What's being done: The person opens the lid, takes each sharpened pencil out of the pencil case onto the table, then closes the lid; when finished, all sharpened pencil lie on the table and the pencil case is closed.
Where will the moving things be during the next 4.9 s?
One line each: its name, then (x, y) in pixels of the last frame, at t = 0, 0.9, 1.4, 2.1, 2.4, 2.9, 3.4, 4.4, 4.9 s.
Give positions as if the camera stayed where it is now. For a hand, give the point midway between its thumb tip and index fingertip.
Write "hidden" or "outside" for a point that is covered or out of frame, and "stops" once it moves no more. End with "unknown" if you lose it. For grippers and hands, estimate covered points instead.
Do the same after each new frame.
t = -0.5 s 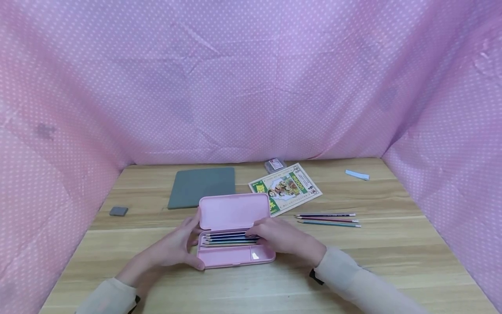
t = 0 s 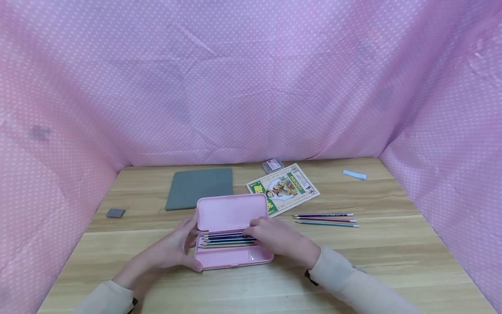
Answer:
teal pencil: (234, 242) (233, 240) (233, 241) (233, 241) (234, 239) (237, 234) (267, 222) (321, 223) (324, 226)
right hand: (248, 239) (248, 241) (246, 239) (246, 240) (249, 238) (259, 235) (287, 223) (337, 230) (341, 231)

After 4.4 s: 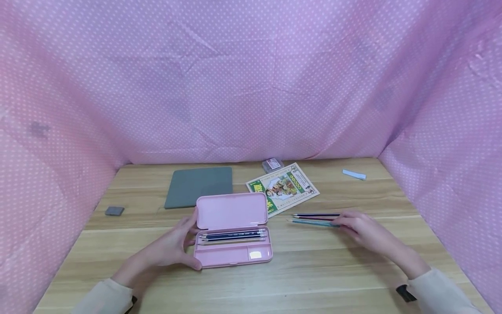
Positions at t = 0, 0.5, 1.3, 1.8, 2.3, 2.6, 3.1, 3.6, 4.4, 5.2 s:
right hand: (336, 229) (340, 230) (342, 231) (344, 229) (343, 227) (335, 222) (304, 218) (271, 222) (240, 236) (237, 241)

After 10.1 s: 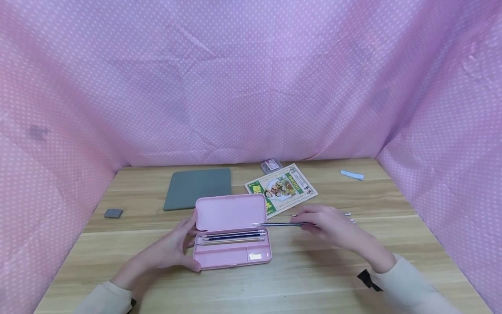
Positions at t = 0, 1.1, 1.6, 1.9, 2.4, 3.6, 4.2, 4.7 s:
dark striped pencil: (283, 224) (325, 227) stops
right hand: (296, 226) (345, 234) (337, 235) (335, 234) (334, 234) (312, 225) (270, 230) (249, 237)

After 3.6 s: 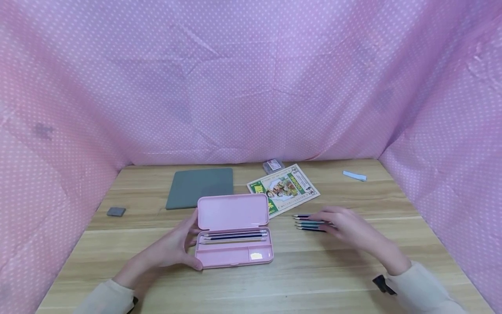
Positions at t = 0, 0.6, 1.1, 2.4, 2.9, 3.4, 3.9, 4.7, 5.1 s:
dark blue pencil: (235, 236) (235, 236) (235, 236) (235, 238) (235, 237) (236, 238) (237, 233) (277, 218) (313, 219)
right hand: (314, 225) (272, 230) (250, 237) (246, 241) (245, 241) (248, 239) (250, 234) (292, 223) (324, 226)

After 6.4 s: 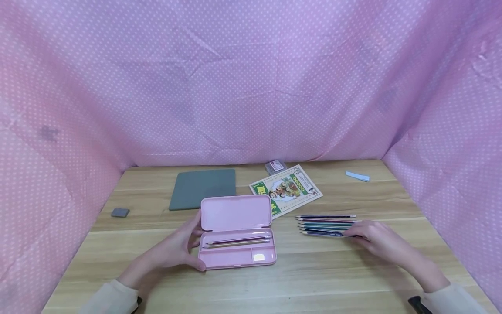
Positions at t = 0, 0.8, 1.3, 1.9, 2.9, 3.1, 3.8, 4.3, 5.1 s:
right hand: (349, 241) (349, 241) (348, 239) (340, 232) (280, 232) (264, 239) (243, 245) stops

